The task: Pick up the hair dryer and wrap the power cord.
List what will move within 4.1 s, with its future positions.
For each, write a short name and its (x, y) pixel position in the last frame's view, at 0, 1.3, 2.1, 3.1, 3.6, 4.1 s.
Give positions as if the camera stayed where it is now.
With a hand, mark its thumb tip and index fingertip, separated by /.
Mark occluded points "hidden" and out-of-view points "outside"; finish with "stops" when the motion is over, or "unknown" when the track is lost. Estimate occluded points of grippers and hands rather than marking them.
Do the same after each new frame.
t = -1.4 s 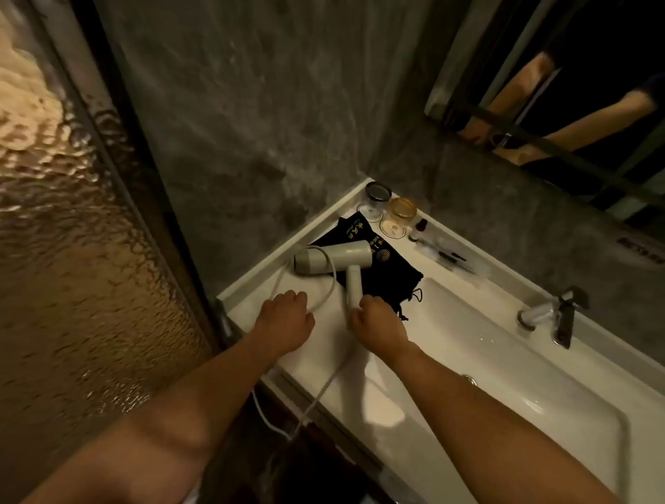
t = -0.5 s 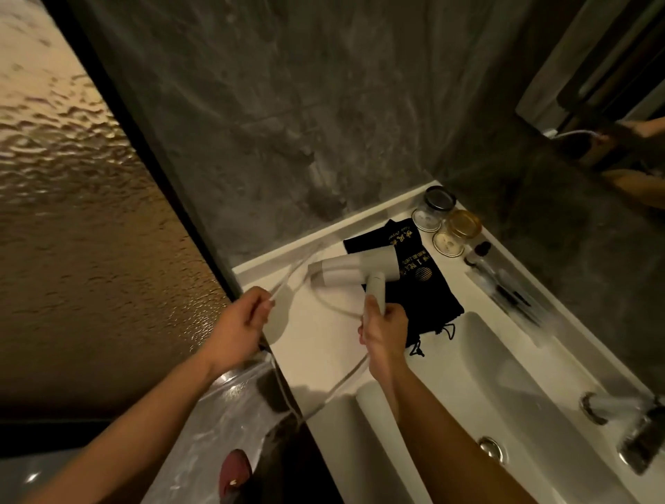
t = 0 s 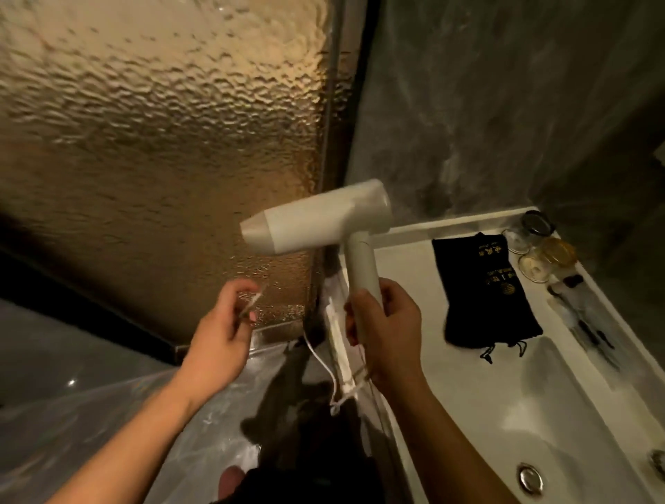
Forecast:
white hair dryer with cord: (338, 220) outside (122, 307) outside outside outside
left hand: (253, 319)/(265, 294) outside (116, 425)/(110, 438) (109, 374)/(99, 390) unknown
right hand: (354, 293)/(355, 287) (101, 423)/(58, 424) (208, 318)/(222, 320) (104, 458)/(130, 443) (42, 480)/(108, 430) (77, 432)/(149, 393)

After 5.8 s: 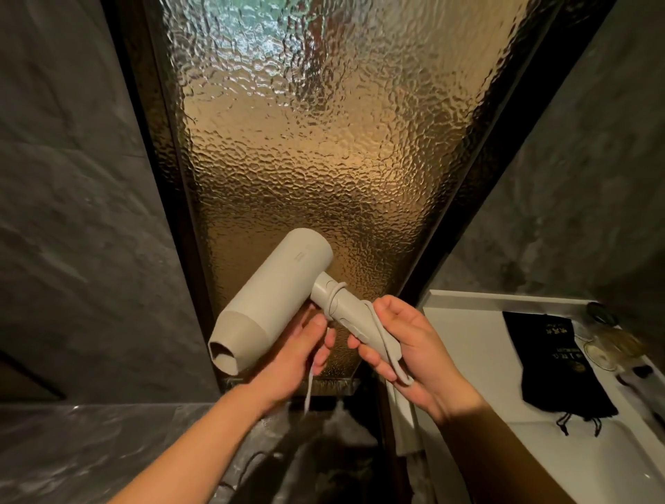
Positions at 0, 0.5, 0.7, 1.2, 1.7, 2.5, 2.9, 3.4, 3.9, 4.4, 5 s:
white hair dryer with cord: (293, 283) (313, 283) (327, 284) (387, 282) (378, 328) (435, 230) (427, 287) (407, 354) (402, 364) (442, 253) (416, 349)
left hand: (327, 313)/(337, 326) (345, 307)/(364, 313) (386, 328)/(381, 326) (381, 342)/(375, 356) (420, 288)/(401, 273) (427, 336)/(430, 347) (442, 295)/(420, 288) (466, 306)/(433, 285) (457, 318)/(443, 320) (439, 333)/(441, 349) (467, 287)/(434, 246)
right hand: (374, 304)/(363, 308) (382, 310)/(382, 322) (396, 311)/(394, 319) (431, 304)/(425, 300) (431, 325)/(416, 299) (487, 276)/(487, 272) (458, 317)/(457, 301) (497, 339)/(474, 328) (515, 344)/(474, 333) (512, 294)/(505, 286) (481, 344)/(472, 331)

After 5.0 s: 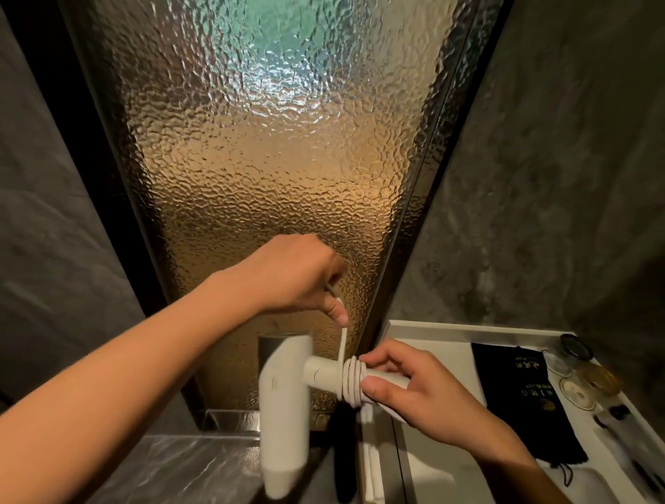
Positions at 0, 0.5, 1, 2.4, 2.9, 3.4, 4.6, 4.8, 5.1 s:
white hair dryer with cord: (293, 385) (340, 270) (363, 290) (351, 273) (300, 349) (350, 233) (340, 277) (372, 236) (378, 255)
right hand: (362, 381)/(359, 366) (433, 320)/(412, 310) (402, 335)/(406, 322) (395, 317)/(400, 307) (379, 340)/(373, 328) (443, 280)/(426, 277) (448, 309)/(422, 298) (460, 286)/(443, 282) (440, 299)/(437, 297)

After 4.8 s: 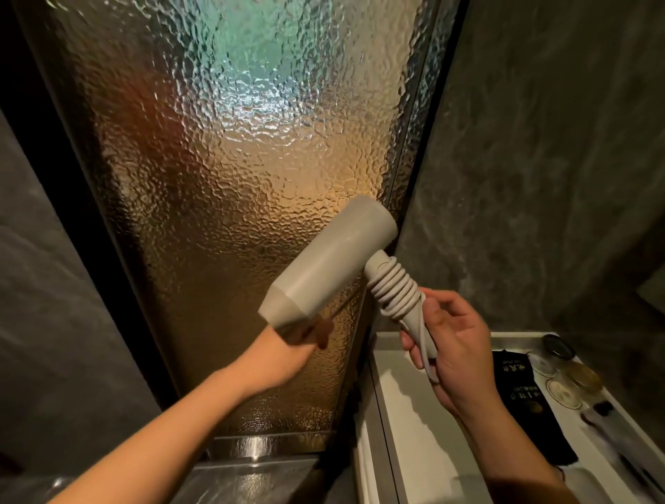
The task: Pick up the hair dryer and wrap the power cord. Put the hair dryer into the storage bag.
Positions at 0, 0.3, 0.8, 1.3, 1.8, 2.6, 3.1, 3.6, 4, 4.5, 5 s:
white hair dryer with cord: (345, 253) (352, 271) (287, 376) (296, 319) (329, 296) (489, 390) (646, 496) outside outside (605, 483) (584, 451)
black drawstring storage bag: (530, 407) (530, 407) (530, 407) (530, 407) (530, 407) (530, 407) (530, 407) (514, 397) (505, 397) (514, 389) (476, 379)
left hand: (316, 335)/(313, 347) (305, 359)/(309, 345) (315, 290)/(305, 287) (359, 354)/(365, 340) (357, 391)/(380, 348) (449, 441)/(465, 436) (533, 443)/(523, 433) (543, 448)/(538, 435) (523, 452)/(514, 441) (542, 436)/(535, 432) (551, 429)/(530, 411)
right hand: (429, 297)/(415, 293) (414, 310)/(411, 308) (364, 365)/(362, 350) (394, 348)/(378, 337) (366, 366)/(372, 352) (513, 465)/(487, 454) outside outside outside outside/(569, 503) (570, 488)/(543, 472)

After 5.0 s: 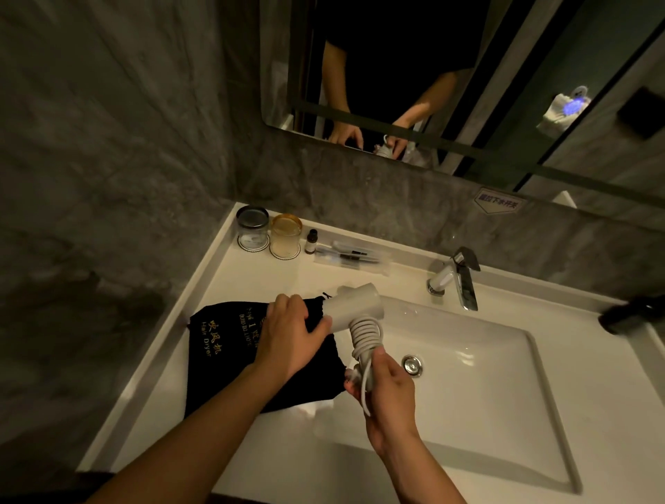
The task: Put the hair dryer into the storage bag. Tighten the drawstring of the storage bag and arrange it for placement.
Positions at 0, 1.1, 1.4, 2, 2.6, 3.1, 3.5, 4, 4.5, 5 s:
white hair dryer with cord: (355, 310) (359, 358) (342, 365) hidden hidden hidden hidden hidden hidden hidden
black drawstring storage bag: (249, 353) (286, 340) (285, 330) (293, 340) (300, 339) (312, 326) (319, 320) (317, 327) (327, 336) (327, 330)
left hand: (329, 319)/(306, 320) (357, 318)/(357, 321) (339, 342)/(337, 343) (306, 415)/(278, 408) (264, 423)/(262, 433) (201, 372)/(221, 385) (173, 327)/(177, 342) (200, 290)/(192, 307) (161, 308)/(199, 305) (164, 311)/(159, 362)
right hand: (376, 351)/(355, 358) (360, 342)/(347, 357) (335, 352)/(325, 350) (364, 372)/(367, 361) (369, 347)/(365, 353) (369, 296)/(369, 313) (377, 249)/(388, 267) (375, 241)/(369, 245) (402, 259)/(405, 267) (422, 236)/(427, 250)

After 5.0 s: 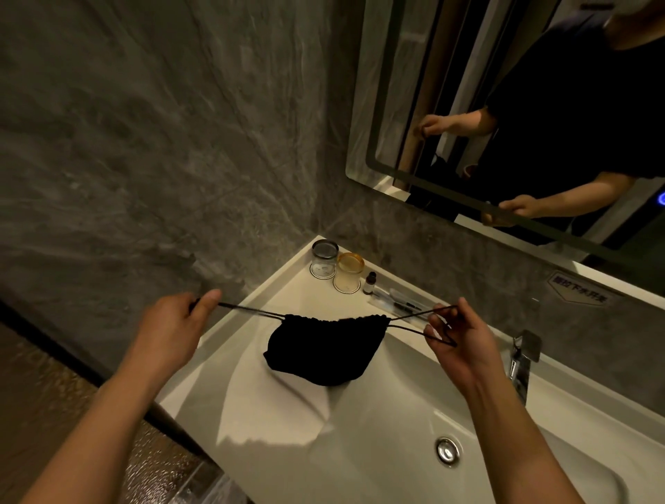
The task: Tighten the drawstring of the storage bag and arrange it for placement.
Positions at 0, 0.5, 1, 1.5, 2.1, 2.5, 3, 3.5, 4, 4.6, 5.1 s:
black drawstring storage bag: (325, 348) (323, 347) (322, 347) (321, 371) (321, 367) (317, 392) (315, 400) (313, 399) (329, 408) outside outside
left hand: (215, 288)/(201, 322) (189, 279)/(162, 311) (148, 271)/(141, 301) (250, 330)/(232, 325) (280, 347)/(278, 372) (281, 389)/(265, 414) (306, 406)/(282, 410) (305, 378)/(280, 395) (316, 392)/(307, 375) outside/(489, 489) outside
right hand: (456, 299)/(454, 312) (476, 296)/(468, 307) (523, 312)/(512, 311) (437, 319)/(436, 333) (401, 336)/(395, 349) (375, 371)/(393, 389) (337, 383)/(366, 406) (339, 379)/(352, 382) (357, 403)/(367, 395) outside outside

